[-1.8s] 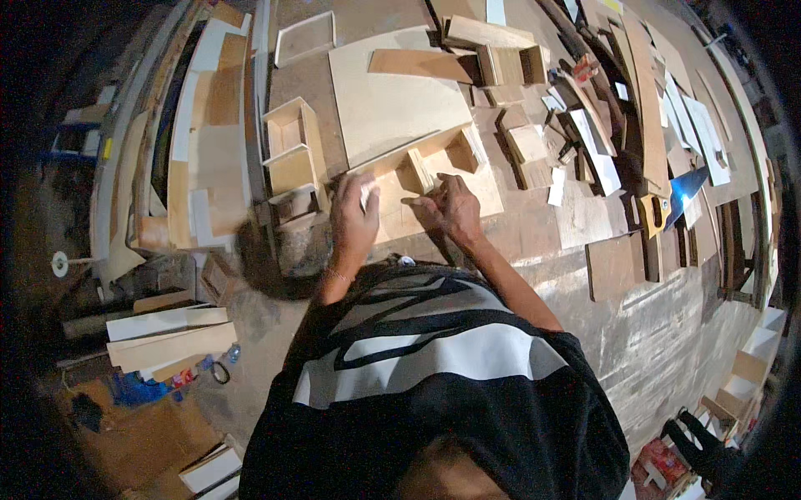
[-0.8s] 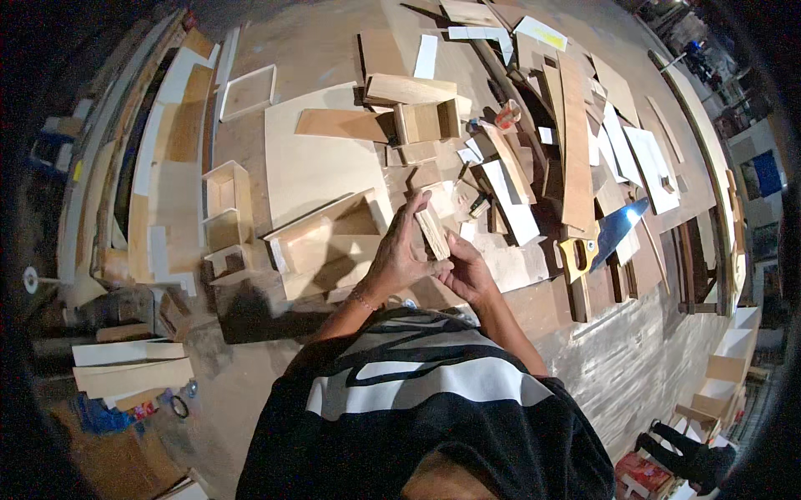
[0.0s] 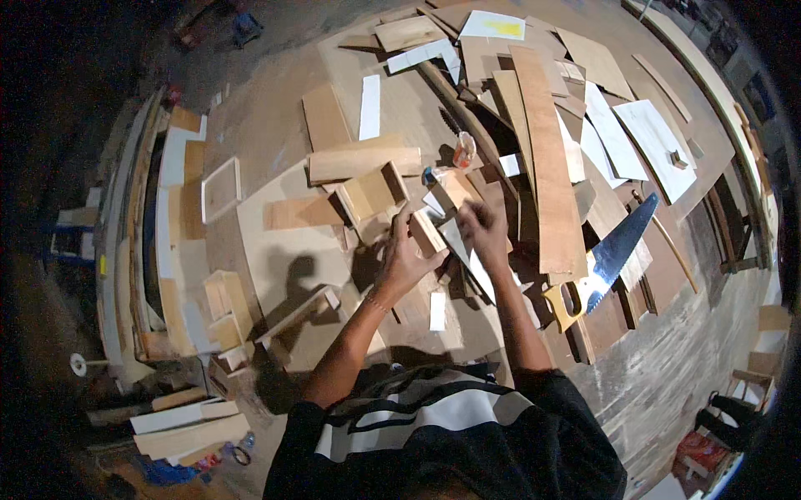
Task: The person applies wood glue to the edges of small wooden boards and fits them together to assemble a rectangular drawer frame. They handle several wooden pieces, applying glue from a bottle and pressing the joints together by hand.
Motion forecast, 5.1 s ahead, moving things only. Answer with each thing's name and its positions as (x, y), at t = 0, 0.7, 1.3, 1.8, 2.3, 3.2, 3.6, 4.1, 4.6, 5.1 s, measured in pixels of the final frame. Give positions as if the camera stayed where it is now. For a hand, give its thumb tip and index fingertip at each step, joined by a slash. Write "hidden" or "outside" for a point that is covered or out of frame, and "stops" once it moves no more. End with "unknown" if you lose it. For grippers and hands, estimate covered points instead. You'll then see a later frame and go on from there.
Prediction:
small plywood boards stacked together: (425, 232) (412, 216) (306, 290) (275, 333) (289, 343) (294, 303) (322, 290) (377, 263) (418, 208) (393, 184)
red glue cup: (463, 152) (447, 154) (343, 261) (316, 295) (335, 304) (338, 272) (367, 267) (429, 256) (443, 152) (449, 152)
glue spreader stick: hidden hidden (366, 271) (324, 321) (345, 333) (374, 303) (386, 237) (457, 185) (468, 108) (460, 102)
left hand: (440, 253)/(408, 205) (435, 221)/(419, 195) (264, 294)/(314, 243) (239, 337)/(267, 296) (262, 355)/(292, 292) (264, 303)/(303, 259) (293, 284)/(325, 251) (342, 246)/(405, 224) (388, 195)/(420, 189) (425, 214)/(369, 156)
right hand: (459, 210)/(462, 208) (466, 156)/(474, 146) (376, 278)/(359, 249) (343, 329)/(326, 312) (367, 347)/(351, 334) (426, 287)/(410, 289) (422, 256)/(414, 250) (462, 214)/(436, 219) (468, 127)/(464, 134) (466, 122)/(467, 129)

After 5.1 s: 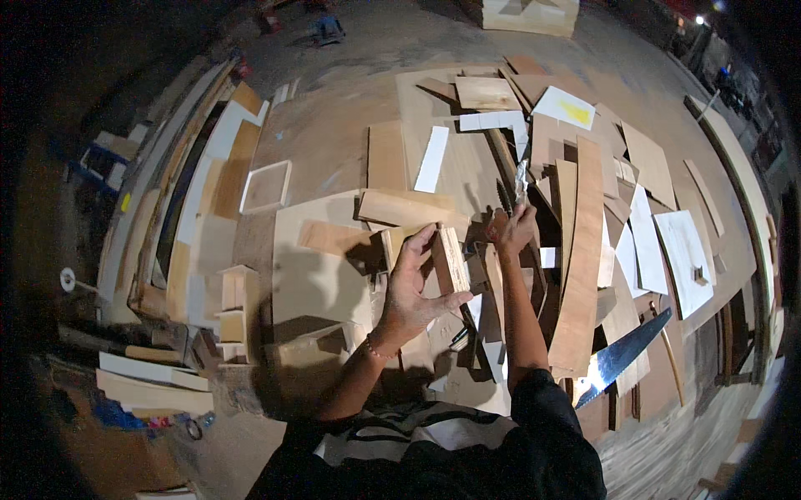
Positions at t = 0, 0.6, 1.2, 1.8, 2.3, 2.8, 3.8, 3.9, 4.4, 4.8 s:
small plywood boards stacked together: (449, 260) (345, 345) (377, 393) (281, 402) (256, 386) (255, 385) (258, 380) (256, 388) (247, 373) (246, 368)
glue spreader stick: (521, 182) (396, 290) (385, 345) (301, 394) (284, 398) (274, 375) (264, 402) (269, 379) (258, 398) (258, 398)
left hand: (470, 297)/(434, 225) (299, 339)/(349, 320) (388, 406)/(386, 384) (301, 427)/(279, 377) (267, 415)/(245, 352) (263, 411)/(242, 345) (264, 404)/(248, 353) (263, 412)/(245, 356) (255, 400)/(236, 343) (254, 395)/(235, 338)
right hand: (520, 204)/(519, 210) (422, 319)/(413, 305) (410, 360)/(402, 357) (333, 407)/(316, 399) (319, 415)/(292, 404) (308, 398)/(284, 385) (286, 413)/(272, 405) (297, 399)/(279, 387) (296, 416)/(266, 403) (296, 414)/(265, 401)

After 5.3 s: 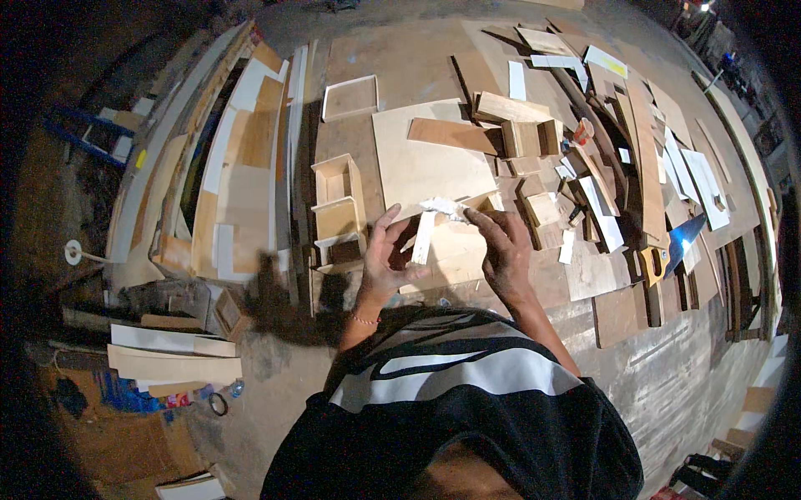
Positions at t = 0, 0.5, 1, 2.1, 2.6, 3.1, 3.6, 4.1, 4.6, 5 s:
small plywood boards stacked together: (422, 236) (416, 222) (409, 221) (401, 233) (403, 241) (403, 237) (410, 242) (403, 230) (412, 234) (409, 233)
glue spreader stick: (448, 210) (444, 253) (454, 233) (442, 202) (431, 228) (431, 236) (438, 216) (430, 254) (433, 242) (431, 249)
left hand: (431, 273)/(398, 204) (423, 253)/(389, 194) (425, 254)/(384, 192) (387, 235)/(403, 223) (389, 239)/(406, 233) (388, 239)/(406, 230) (399, 241)/(417, 233) (386, 231)/(408, 222) (390, 235)/(412, 226) (390, 237)/(412, 231)
right hand: (489, 235)/(473, 212) (491, 261)/(470, 244) (498, 244)/(477, 233) (469, 220)/(460, 203) (458, 245)/(450, 230) (470, 250)/(455, 235) (470, 234)/(460, 217) (465, 256)/(453, 245) (460, 241)/(446, 252) (462, 238)/(450, 247)

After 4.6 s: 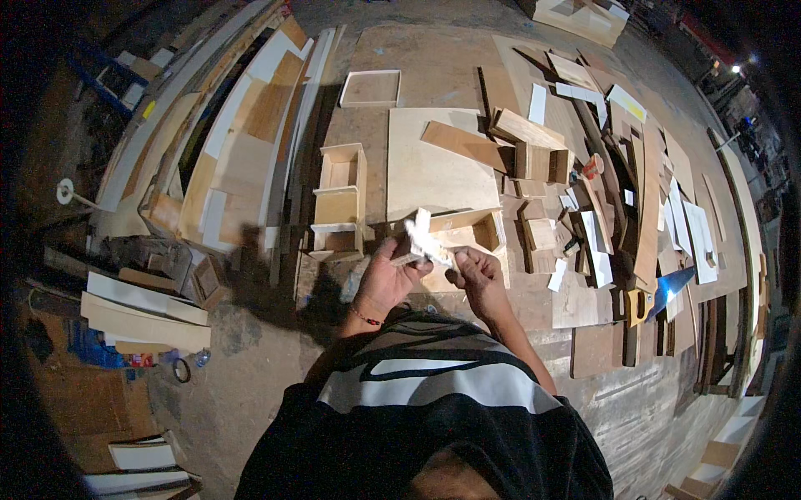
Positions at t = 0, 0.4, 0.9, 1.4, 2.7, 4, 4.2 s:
small plywood boards stacked together: (413, 236) (410, 235) (416, 247) (413, 242) (558, 215) (572, 167) (572, 165)
glue spreader stick: (433, 247) (430, 255) (445, 227) (451, 262) (614, 208) hidden hidden
left hand: (391, 233)/(414, 228) (390, 235)/(414, 233) (402, 244)/(421, 238) (400, 239)/(418, 230) (554, 209)/(557, 212) (567, 161)/(575, 166) (567, 159)/(573, 163)
right hand: (460, 251)/(444, 260) (463, 249)/(448, 255) (473, 232)/(462, 241) (470, 260)/(459, 266) (621, 225)/(616, 228) (597, 163)/(600, 166) (595, 163)/(602, 165)

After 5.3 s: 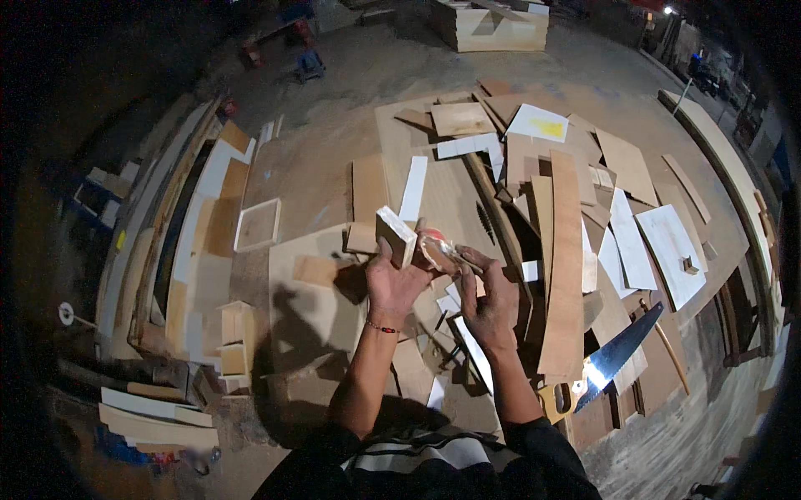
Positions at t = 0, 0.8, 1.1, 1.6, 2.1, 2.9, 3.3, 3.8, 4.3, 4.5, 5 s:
small plywood boards stacked together: (396, 236) (334, 267) (323, 276) (325, 276) (337, 277) (341, 262) (366, 258) (444, 249) (430, 255) (410, 272) (328, 315)
red glue cup: (433, 247) (382, 265) (375, 275) (375, 277) (380, 280) (385, 271) (399, 270) (473, 261) (472, 247) (463, 254) (463, 254)
glue spreader stick: (456, 256) (404, 292) (392, 292) (401, 297) (401, 303) (416, 296) (439, 294) (493, 247) (478, 229) (476, 235) (372, 313)
left hand: (377, 237)/(418, 221) (317, 269)/(336, 237) (318, 283)/(335, 259) (318, 278)/(338, 269) (322, 281)/(343, 267) (323, 268)/(352, 254) (353, 256)/(383, 243) (436, 245)/(453, 239) (422, 254)/(426, 253) (398, 269)/(410, 272) (314, 320)/(325, 315)
right hand: (466, 268)/(471, 256) (426, 321)/(425, 300) (407, 313)/(402, 297) (415, 306)/(409, 291) (416, 321)/(410, 300) (442, 305)/(437, 298) (475, 292)/(460, 281) (510, 259)/(493, 252) (496, 239)/(490, 240) (498, 250)/(492, 250) (405, 338)/(404, 329)

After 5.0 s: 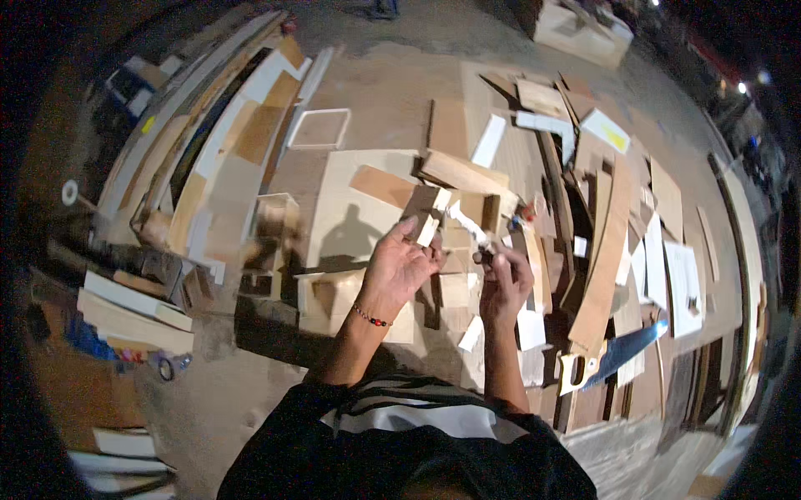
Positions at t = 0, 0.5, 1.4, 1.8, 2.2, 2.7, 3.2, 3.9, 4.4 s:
small plywood boards stacked together: (425, 215) (332, 246) (298, 230) (298, 220) (285, 222) (288, 223) (283, 222) (292, 220) (288, 229)
glue spreader stick: (469, 225) (380, 233) (342, 226) (313, 260) (307, 250) (319, 249) (311, 256) (311, 263) (337, 216)
left hand: (409, 216)/(422, 215) (316, 245)/(333, 245) (283, 232)/(297, 231) (282, 225)/(297, 222) (271, 226)/(285, 228) (274, 227)/(286, 226) (270, 224)/(284, 224) (277, 227)/(290, 223) (273, 231)/(285, 237)
right hand: (496, 257)/(494, 249) (403, 270)/(411, 249) (367, 266)/(372, 247) (345, 288)/(341, 277) (334, 277)/(332, 266) (347, 277)/(345, 264) (340, 280)/(338, 267) (343, 284)/(338, 272) (362, 248)/(365, 230)

